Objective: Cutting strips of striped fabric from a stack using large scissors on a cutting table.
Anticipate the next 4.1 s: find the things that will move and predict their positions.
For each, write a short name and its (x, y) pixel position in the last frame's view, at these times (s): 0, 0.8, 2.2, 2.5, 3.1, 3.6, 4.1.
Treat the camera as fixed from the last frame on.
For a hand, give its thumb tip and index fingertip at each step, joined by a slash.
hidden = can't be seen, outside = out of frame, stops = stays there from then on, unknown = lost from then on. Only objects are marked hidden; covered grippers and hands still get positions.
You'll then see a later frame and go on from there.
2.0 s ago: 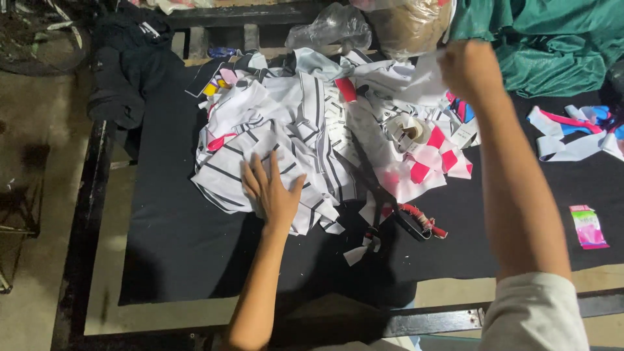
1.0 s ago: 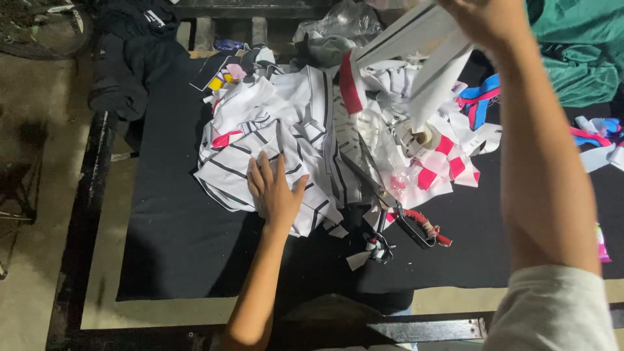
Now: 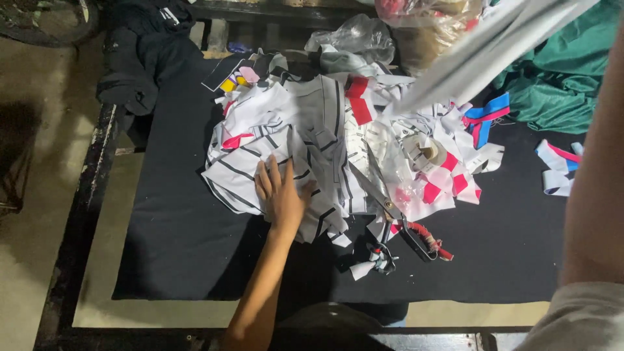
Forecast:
white fabric panel with black stripes: (270, 180) (270, 180) (335, 205) (346, 203) (421, 175) (336, 129) (333, 148)
left hand: (314, 184)/(290, 160) (307, 179)/(291, 161) (327, 204)/(315, 190) (292, 188)/(294, 181) (338, 178)/(327, 177) (283, 130)/(284, 131) (294, 173)/(295, 149)
right hand: (552, 19)/(557, 24) (328, 83)/(345, 98) (435, 198)/(434, 200) (491, 204)/(487, 206) unknown

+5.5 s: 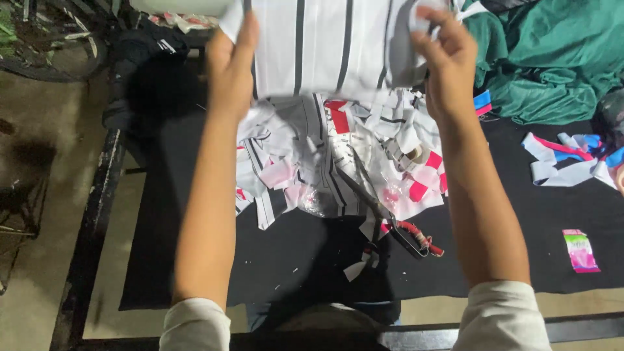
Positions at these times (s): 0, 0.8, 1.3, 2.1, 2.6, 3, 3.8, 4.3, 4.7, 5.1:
white fabric panel with black stripes: (331, 44) (339, 144) (336, 132) (339, 156) (368, 105) (399, 100) (370, 150) stops
large scissors with wrapped handles: (384, 213) (384, 213) (384, 213) (384, 213) (384, 213) (384, 213) (384, 213) (384, 213) (384, 213) (372, 247)
left hand: (252, 24)/(256, 5) (289, 205)/(284, 204) (293, 192)/(287, 192) (286, 203)/(284, 206) (309, 87)/(296, 69) (343, 105)/(328, 95) (315, 184)/(316, 177) (330, 195)/(336, 186) (337, 200)/(335, 202) (335, 196)/(337, 189)
right hand: (415, 38)/(419, 26) (411, 175)/(413, 162) (401, 172)/(418, 139) (406, 182)/(404, 173) (480, 70)/(474, 62) (508, 95)/(515, 79) (372, 253)/(403, 234) (366, 265)/(397, 233) (372, 256)/(401, 231) (373, 259)/(400, 233)

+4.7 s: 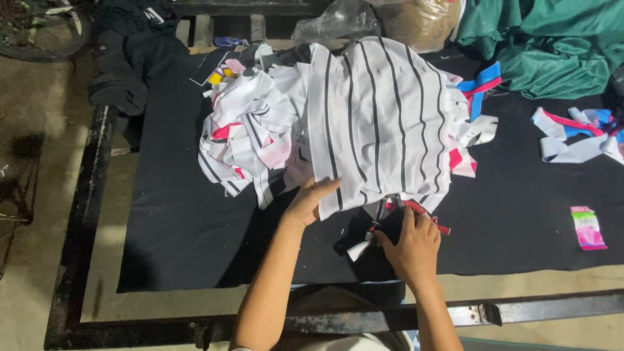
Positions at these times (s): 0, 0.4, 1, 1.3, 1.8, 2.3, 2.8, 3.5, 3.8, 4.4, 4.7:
white fabric panel with black stripes: (376, 125) (376, 124) (375, 129) (379, 128) (377, 120) (367, 125) (368, 115) (355, 73) outside (367, 127) (371, 119)
large scissors with wrapped handles: (392, 209) (390, 216) (394, 257) (409, 286) (432, 273) (466, 242) (454, 266) stops
left hand: (343, 178)/(340, 180) (340, 173)/(342, 167) (336, 175)/(349, 167) (334, 172)/(347, 164) (331, 142)/(329, 134) (306, 136)/(317, 131) (326, 165)/(318, 180) (295, 48)/(287, 48) outside (328, 177)/(329, 174) (337, 173)/(334, 175)
right hand: (377, 236)/(407, 211) (378, 239)/(406, 212) (389, 263)/(397, 253) (406, 269)/(412, 287) (470, 320)/(440, 304) (424, 232)/(447, 215) (439, 175)/(438, 176) (437, 32)/(445, 46) outside (440, 147)/(451, 147) (434, 185)/(451, 179)

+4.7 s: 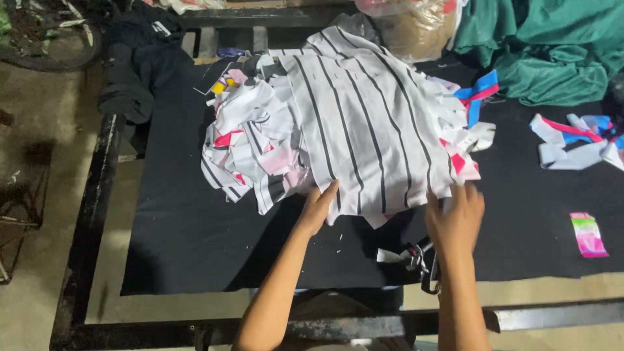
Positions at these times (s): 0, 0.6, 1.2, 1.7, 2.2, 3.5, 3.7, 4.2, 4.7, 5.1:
white fabric panel with black stripes: (369, 129) (365, 131) (357, 131) (365, 133) stops
large scissors with wrapped handles: (428, 258) (441, 238) (447, 255) (411, 271) (369, 292) (356, 277) (359, 269) (355, 266) (357, 261) (356, 260)
left hand: (335, 182)/(333, 183) (326, 185)/(339, 180) (316, 189)/(297, 155) (346, 202)/(344, 174) (331, 196)/(325, 157) (328, 209)/(323, 164) (328, 210)/(324, 164) (338, 208)/(329, 159) (336, 211)/(330, 164) (335, 212)/(328, 164)
right hand: (430, 193)/(447, 188) (412, 256)/(440, 271) (468, 267)/(431, 260) (446, 317)/(404, 288) (373, 324)/(368, 330) (369, 332)/(342, 302) (372, 328)/(346, 292) (361, 333)/(344, 290) (372, 314)/(347, 289) (371, 317)/(348, 282)

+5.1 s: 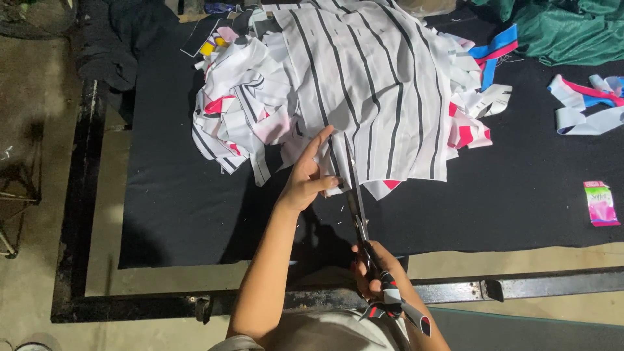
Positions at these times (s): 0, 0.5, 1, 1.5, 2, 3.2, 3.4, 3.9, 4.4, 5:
large scissors with wrapped handles: (361, 230) (362, 231) (361, 231) (362, 232) (361, 230) (361, 230) (360, 230) (375, 260) (420, 258) (366, 260)
left hand: (338, 180)/(330, 127) (337, 180)/(330, 129) (338, 181)/(330, 129) (338, 182)/(330, 129) (337, 183)/(331, 129) (337, 184)/(331, 129) (337, 185)/(331, 130) (325, 178)/(321, 126) (300, 171)/(302, 123) (306, 173)/(306, 124)
right hand: (376, 287)/(352, 252) (374, 282)/(353, 253) (370, 276)/(353, 256) (370, 284)/(354, 256) (373, 282)/(353, 255) (363, 272)/(355, 257) (361, 269)/(354, 258) (388, 274)/(376, 288) (407, 282)/(419, 301) (375, 289)/(356, 289)

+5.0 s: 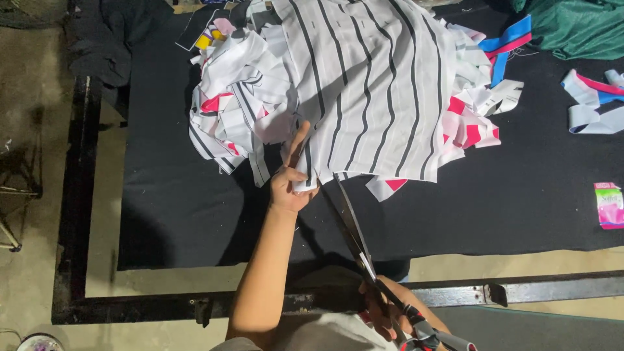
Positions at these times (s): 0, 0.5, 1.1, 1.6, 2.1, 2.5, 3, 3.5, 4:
large scissors with wrapped handles: (367, 265) (357, 250) (362, 236) (364, 228) stops
left hand: (306, 176)/(306, 124) (315, 180)/(313, 125) (334, 192)/(325, 125) (339, 189)/(325, 129) (338, 192)/(326, 129) (338, 191)/(324, 129) (338, 195)/(328, 131) stops
right hand: (376, 296)/(356, 294) (377, 303)/(346, 277) (370, 288)/(350, 257) (375, 286)/(356, 251) (382, 283)/(360, 254) (365, 267)/(359, 249) (369, 269)/(361, 250) (366, 266)/(362, 257) (367, 269)/(362, 256)

